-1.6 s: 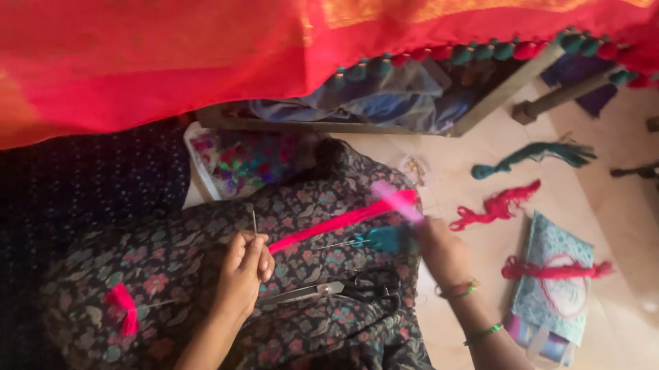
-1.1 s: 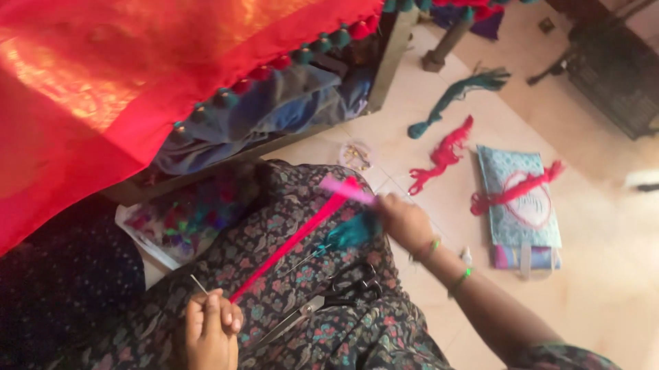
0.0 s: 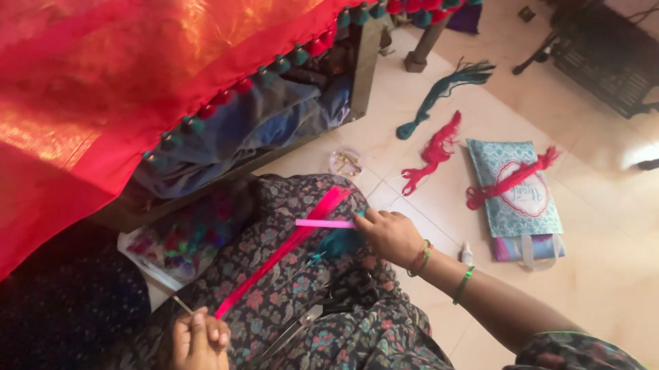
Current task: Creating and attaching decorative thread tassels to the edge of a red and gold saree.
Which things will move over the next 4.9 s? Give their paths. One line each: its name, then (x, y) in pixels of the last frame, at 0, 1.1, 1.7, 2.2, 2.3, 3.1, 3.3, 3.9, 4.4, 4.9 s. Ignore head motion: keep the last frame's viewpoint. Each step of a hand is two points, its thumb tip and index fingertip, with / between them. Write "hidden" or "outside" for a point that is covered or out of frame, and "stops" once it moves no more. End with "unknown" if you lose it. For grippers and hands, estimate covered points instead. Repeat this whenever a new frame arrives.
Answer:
pink plastic comb: (332, 224) (279, 343) outside stops
long red thread bundle: (282, 253) hidden outside (275, 225) (306, 187) hidden hidden hidden hidden (188, 252)
red and gold saree: (134, 77) (134, 77) (134, 77) (134, 77) (134, 77) (130, 134) (132, 134) (131, 124) (131, 118) (129, 130)
right hand: (368, 225)/(365, 219) (316, 284)/(305, 281) (248, 331)/(225, 313) (350, 96)/(340, 94) (422, 42)/(412, 37) (241, 214)/(232, 220) (251, 217)/(234, 222) (209, 241)/(196, 203) (166, 236)/(160, 234) (208, 184)/(220, 180)

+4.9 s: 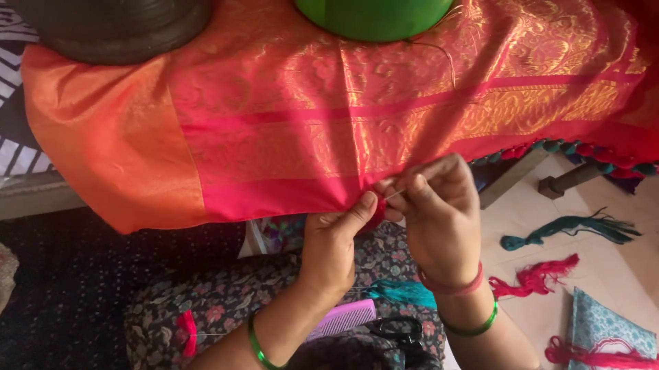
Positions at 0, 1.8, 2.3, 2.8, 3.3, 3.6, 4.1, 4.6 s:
pink plastic comb: (342, 319) (342, 319) (342, 319) (342, 319) (342, 319) (294, 334) (406, 224) (404, 217)
long red thread bundle: (378, 211) hidden (348, 242) (353, 189) (348, 221) (351, 209) (342, 211) (344, 206)
red and gold saree: (335, 118) (340, 115) (327, 112) (317, 122) (310, 163) (312, 137) (300, 107) (306, 106)
left hand: (369, 197)/(383, 191) (362, 198)/(368, 183) (345, 183)/(359, 186) (344, 195)/(342, 187) (368, 189)/(367, 184) (361, 179)/(369, 185) (351, 176)/(358, 188) (351, 180)/(356, 193)

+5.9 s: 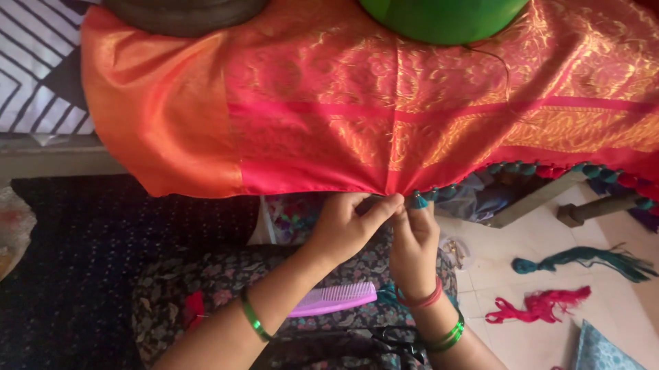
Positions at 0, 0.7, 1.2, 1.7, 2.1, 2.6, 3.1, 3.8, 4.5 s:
long red thread bundle: hidden hidden (386, 229) (384, 217) (384, 213) (385, 208) (387, 202) stops
thin gold thread: (509, 111) (509, 111) (506, 109) (503, 106) (500, 104) (392, 241) (391, 238) (390, 235) (387, 242)
left hand: (393, 201)/(395, 202) (394, 205)/(398, 203) (391, 200)/(399, 206) (394, 199)/(395, 196) (392, 197)/(394, 196) (400, 202)/(406, 205) (383, 187)/(392, 195) stops
right hand: (396, 207)/(390, 216) (400, 210)/(390, 216) (526, 183)/(518, 179) (553, 122)/(559, 130) (529, 76)/(531, 81) (406, 245)/(406, 242) (658, 277)/(640, 278) (393, 256)/(388, 215) (398, 264)/(409, 212)

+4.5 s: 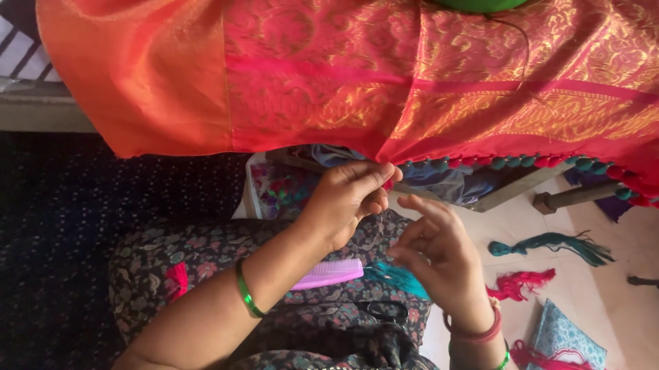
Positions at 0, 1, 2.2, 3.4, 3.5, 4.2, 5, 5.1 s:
long red thread bundle: (388, 185) (372, 178) (387, 182) (390, 211) (383, 213) (377, 170) (362, 217) (360, 216)
red and gold saree: (366, 77) (369, 77) (371, 73) (375, 84) (376, 83) (382, 76) (375, 86) (377, 86)
thin gold thread: (382, 226) (398, 198) (397, 216) (428, 191) (426, 187) (408, 187) (392, 187) (390, 190)
left hand: (383, 169)/(394, 177) (376, 159)/(384, 167) (382, 167)/(393, 171) (405, 197)/(406, 199) (403, 196)/(405, 198) (368, 177)/(373, 167) (378, 189)/(378, 190) (376, 192)/(377, 192)
right hand: (394, 248)/(409, 196) (418, 215)/(414, 208) (415, 228)/(406, 226) (466, 193)/(485, 130) (447, 185)/(472, 119) (358, 157)/(323, 125) (408, 192)/(403, 179) (419, 204)/(407, 197)

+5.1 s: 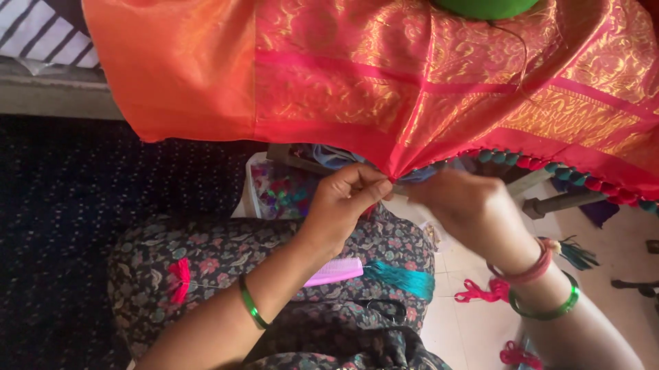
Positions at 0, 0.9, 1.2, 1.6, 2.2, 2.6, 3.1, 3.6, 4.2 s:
pink plastic comb: (333, 271) (333, 271) (333, 271) (333, 271) (333, 271) (333, 271) (333, 271) (333, 271) (464, 192)
long red thread bundle: (369, 210) (378, 202) (382, 200) (392, 198) (407, 195) (382, 197) (375, 211) (359, 217) (349, 206)
red and gold saree: (389, 84) (385, 79) (390, 81) (384, 79) (383, 80) (373, 77) (392, 87) (364, 119) (366, 88)
left hand: (385, 186)/(385, 186) (393, 168)/(395, 156) (403, 170)/(396, 167) (402, 176)/(402, 166) (392, 183)/(395, 174) (385, 179)/(396, 182) (387, 178)/(390, 169) (401, 171)/(398, 160) (392, 165)/(395, 177)
right hand: (427, 197)/(417, 190) (475, 261)/(468, 254) (584, 284)/(561, 269) (427, 192)/(409, 187) (406, 214)/(402, 208) (375, 221)/(387, 219) (406, 178)/(395, 181) (340, 266)/(336, 262) (436, 210)/(424, 198)

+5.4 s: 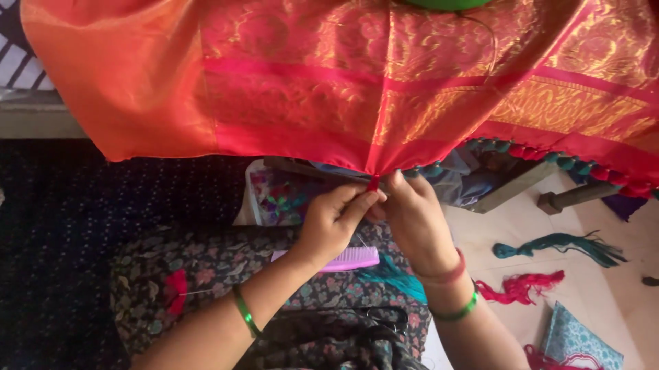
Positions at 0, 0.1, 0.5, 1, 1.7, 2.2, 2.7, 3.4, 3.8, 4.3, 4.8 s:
long red thread bundle: (373, 186) (372, 193) hidden hidden (405, 213) hidden hidden hidden (380, 186) (373, 201) (366, 214)
red and gold saree: (355, 82) (359, 89) (371, 94) (387, 97) (380, 100) (367, 93) (371, 93) (371, 90) (370, 81) (381, 84) (385, 90)
thin gold thread: hidden hidden hidden hidden hidden hidden (413, 219) (428, 186) (418, 188) (406, 189) (395, 190)
left hand: (372, 198)/(379, 198) (371, 203)/(375, 198) (390, 186)/(392, 193) (388, 199)/(379, 185) (396, 190)/(401, 191) (398, 180)/(395, 177) (414, 197)/(416, 198) (400, 195)/(404, 198) (382, 191)/(385, 188) (375, 185)/(376, 173) (381, 192)/(385, 188)
right hand: (393, 176)/(378, 175) (386, 171)/(376, 168) (386, 202)/(375, 201) (405, 182)/(388, 187) (454, 217)/(444, 205) unknown

